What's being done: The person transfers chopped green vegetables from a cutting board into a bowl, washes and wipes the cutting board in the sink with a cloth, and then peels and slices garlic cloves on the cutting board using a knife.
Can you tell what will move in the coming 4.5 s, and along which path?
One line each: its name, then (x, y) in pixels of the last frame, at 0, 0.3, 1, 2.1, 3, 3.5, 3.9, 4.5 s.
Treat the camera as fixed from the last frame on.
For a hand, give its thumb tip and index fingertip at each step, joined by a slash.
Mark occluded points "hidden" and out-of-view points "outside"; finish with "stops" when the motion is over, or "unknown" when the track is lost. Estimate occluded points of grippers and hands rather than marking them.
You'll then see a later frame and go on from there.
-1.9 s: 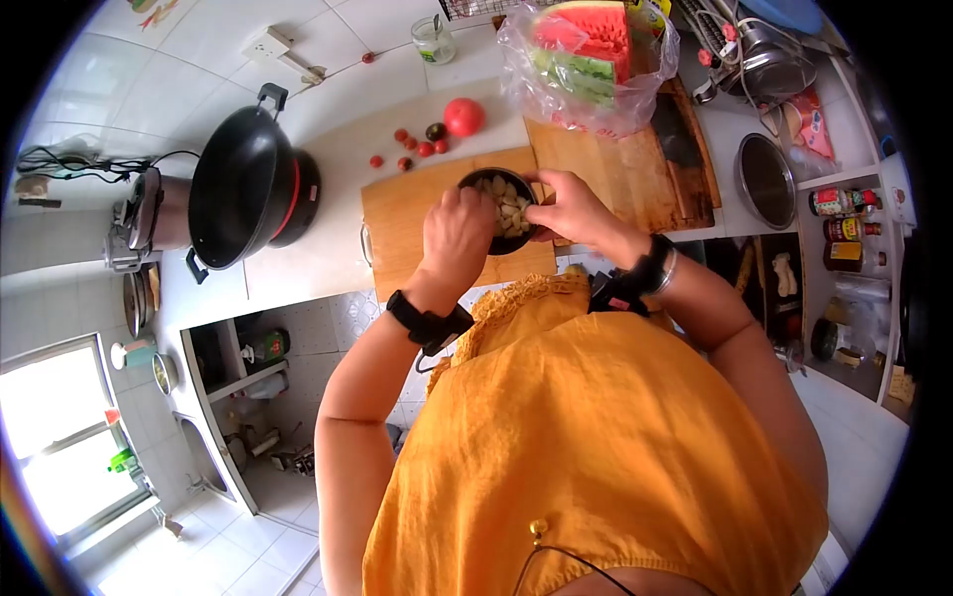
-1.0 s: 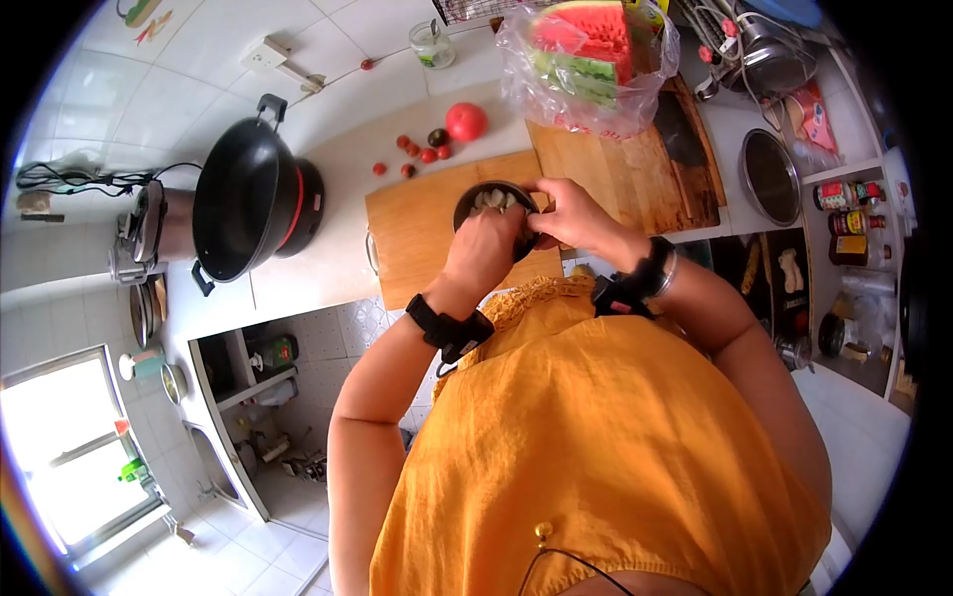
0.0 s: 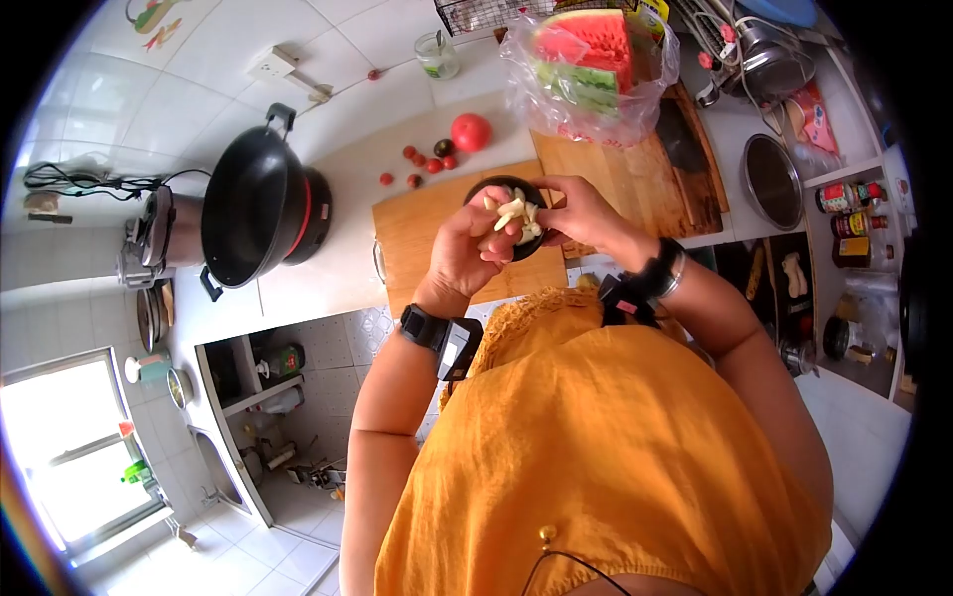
small black bowl: (506, 216) (507, 218) (688, 216) hidden hidden hidden hidden hidden
handful of peeled garlic cloves: (509, 213) (512, 217) hidden (605, 158) (374, 299) (302, 360) (255, 422) (224, 485)
left hand: (491, 207)/(503, 196) (502, 196)/(521, 195) (473, 168)/(491, 192) (570, 110)/(623, 111) (357, 273)/(375, 242) (281, 342)/(290, 344) (242, 414)/(236, 407) (218, 482)/(219, 477)
right hand: (537, 218)/(529, 195) (536, 216)/(528, 192) (715, 239)/(703, 219) (805, 268)/(807, 266) (604, 233)/(599, 232) (450, 262)/(445, 262) (258, 419)/(246, 416) (216, 477)/(217, 476)

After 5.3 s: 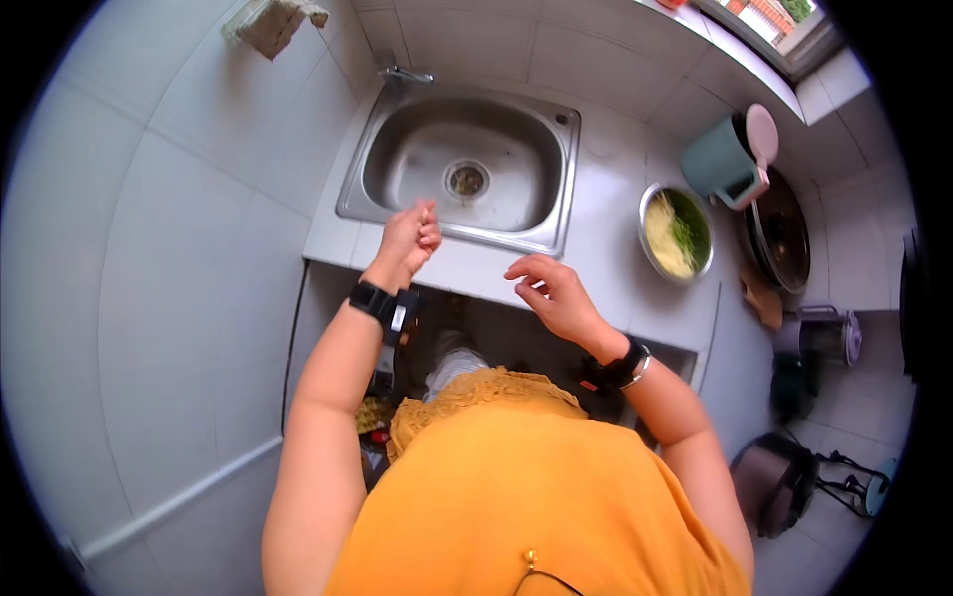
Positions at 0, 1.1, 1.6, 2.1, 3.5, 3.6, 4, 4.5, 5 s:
left hand: (422, 198)/(434, 204) (438, 90)/(440, 97) (440, 96)/(443, 100) (442, 126)/(442, 121) (511, 122)/(519, 120) (533, 145)/(536, 142) (622, 323)/(617, 323) outside outside
right hand: (523, 286)/(513, 274) (416, 105)/(412, 99) (422, 111)/(419, 102) (405, 100)/(390, 73) (636, 441)/(643, 431) (622, 464)/(629, 455) (550, 580)/(559, 574) outside outside

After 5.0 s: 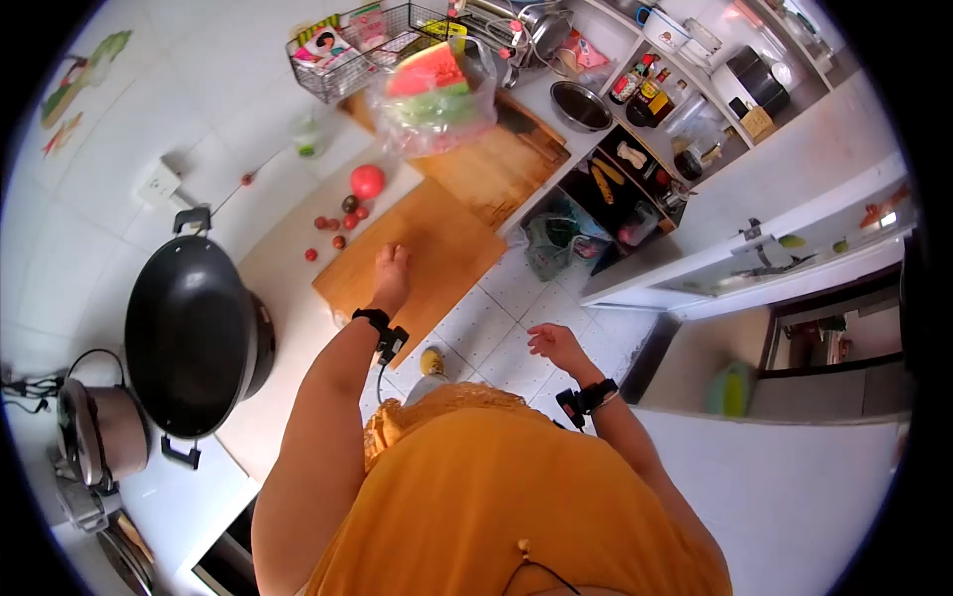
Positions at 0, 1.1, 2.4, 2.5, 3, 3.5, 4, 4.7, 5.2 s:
cleaver with wooden handle: (517, 122) (530, 129) (398, 260) (395, 261) (387, 269) (399, 275) stops
left hand: (399, 267)/(407, 256) (404, 274)/(380, 258) (407, 268)/(390, 260) (409, 268)/(396, 259) (404, 272)/(398, 265) stops
right hand: (534, 341)/(527, 334) (556, 145)/(561, 144) (437, 250)/(431, 240) (435, 250)/(427, 239) (432, 257)/(423, 249) (449, 255)/(434, 248) stops

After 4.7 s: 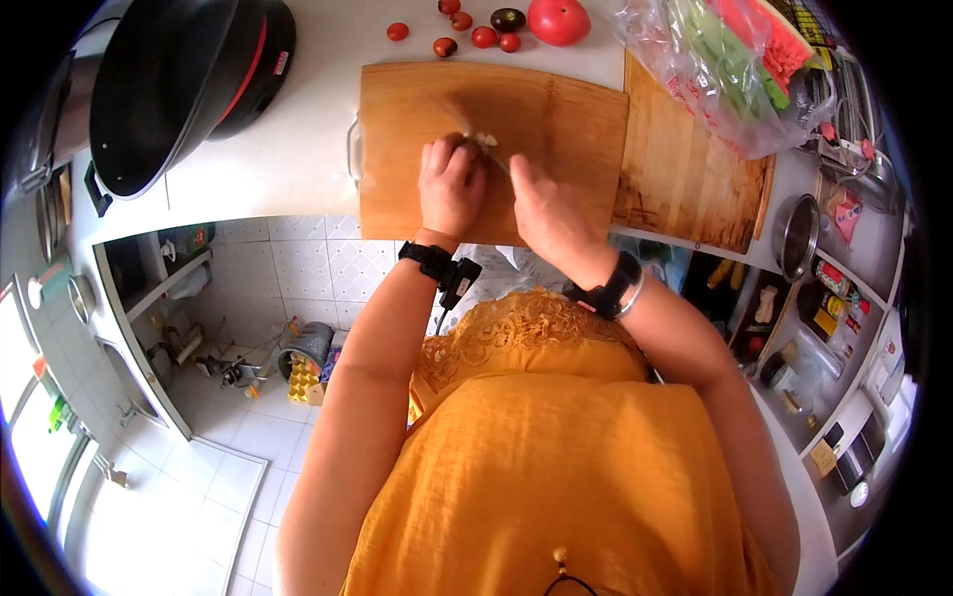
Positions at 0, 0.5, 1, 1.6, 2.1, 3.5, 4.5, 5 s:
left hand: (475, 161)/(476, 150) (473, 163)/(476, 151) (471, 160)/(472, 153) (468, 158)/(469, 152) (469, 158)/(468, 153) (459, 156)/(459, 152) (462, 162)/(451, 150) (469, 180)/(463, 166)
right hand: (527, 196)/(523, 173) (534, 208)/(529, 183) (541, 213)/(535, 187) (532, 210)/(530, 178) (524, 193)/(520, 164) (522, 203)/(520, 172) (528, 191)/(524, 163) (531, 202)/(524, 175)

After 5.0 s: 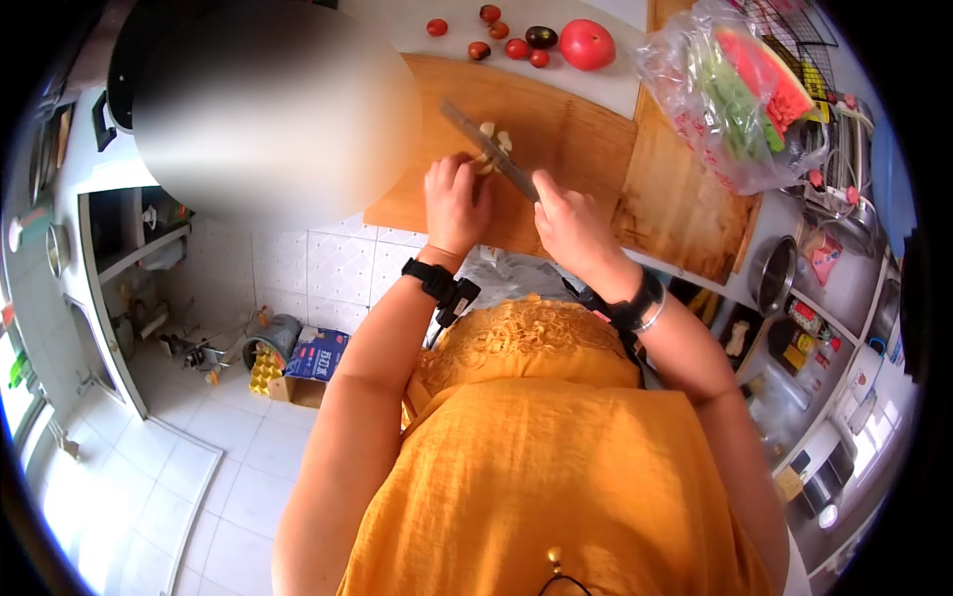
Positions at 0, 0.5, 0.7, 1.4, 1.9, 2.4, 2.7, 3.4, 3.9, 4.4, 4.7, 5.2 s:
handful of peeled garlic cloves: (493, 146) (492, 143) (493, 144) (493, 145) (493, 145) (492, 144) (493, 142) (495, 142) (497, 142) (492, 135) (542, 154) (531, 157)
cleaver with wooden handle: (490, 150) (483, 148) (482, 151) (471, 146) (470, 149) (474, 153) (479, 151) (496, 145) (502, 113) (527, 116) (517, 164) (512, 194)
left hand: (482, 180)/(480, 165) (482, 176)/(481, 168) (482, 176)/(481, 168) (479, 181)/(480, 171) (478, 179)/(480, 171) (476, 178)/(477, 174) (474, 179)/(475, 175) (463, 176)/(465, 168) (475, 172)/(475, 161) (505, 165)/(503, 148) (413, 137)/(407, 127) (510, 184)/(517, 173)
right hand: (543, 206)/(540, 180) (537, 206)/(529, 178) (535, 210)/(528, 182) (526, 209)/(519, 177) (521, 205)/(519, 178) (525, 212)/(521, 180) (526, 212)/(525, 182) (534, 205)/(538, 178) (551, 169)/(549, 139) (548, 179)/(551, 154) (591, 187)/(580, 169) (574, 180)/(572, 180)

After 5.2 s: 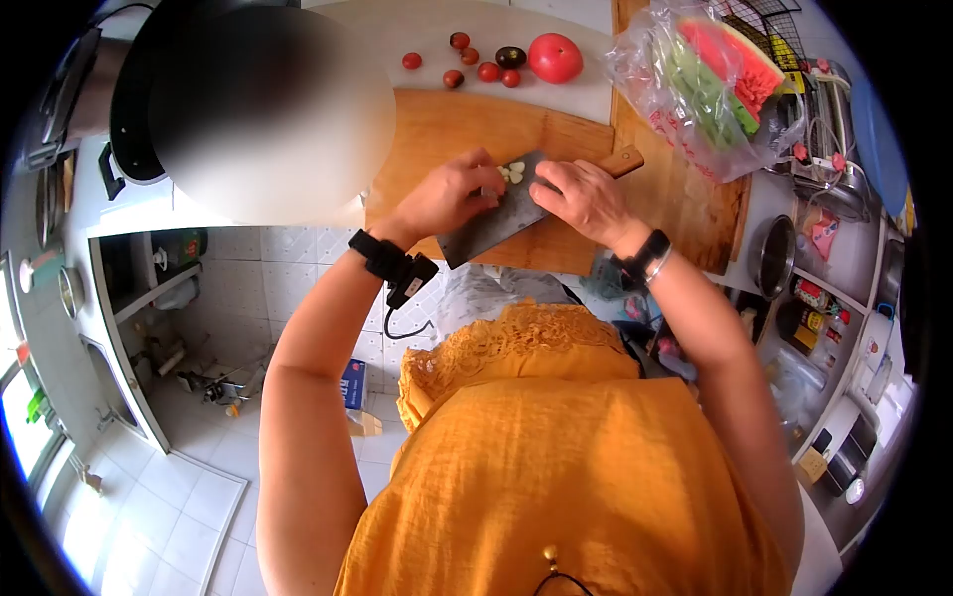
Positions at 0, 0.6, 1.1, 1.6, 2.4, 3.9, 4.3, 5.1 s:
handful of peeled garlic cloves: (509, 176) (500, 177) (492, 178) (482, 171) stops
cleaver with wooden handle: (494, 213) (490, 219) (489, 223) (518, 223) (530, 159) (537, 234) (620, 175) hidden
left hand: (492, 204)/(498, 192) (499, 186)/(511, 178) (492, 172)/(503, 164) (459, 163)/(472, 147) (450, 174)/(454, 151) (506, 166)/(505, 155) (391, 159)/(391, 152) (272, 409)/(275, 413)
right hand: (552, 193)/(549, 193) (545, 198)/(542, 196) (547, 202)/(545, 200) (584, 213)/(578, 209) (568, 214)/(568, 195) (598, 271)/(577, 247) (652, 243)/(650, 212) (533, 237)/(507, 223)

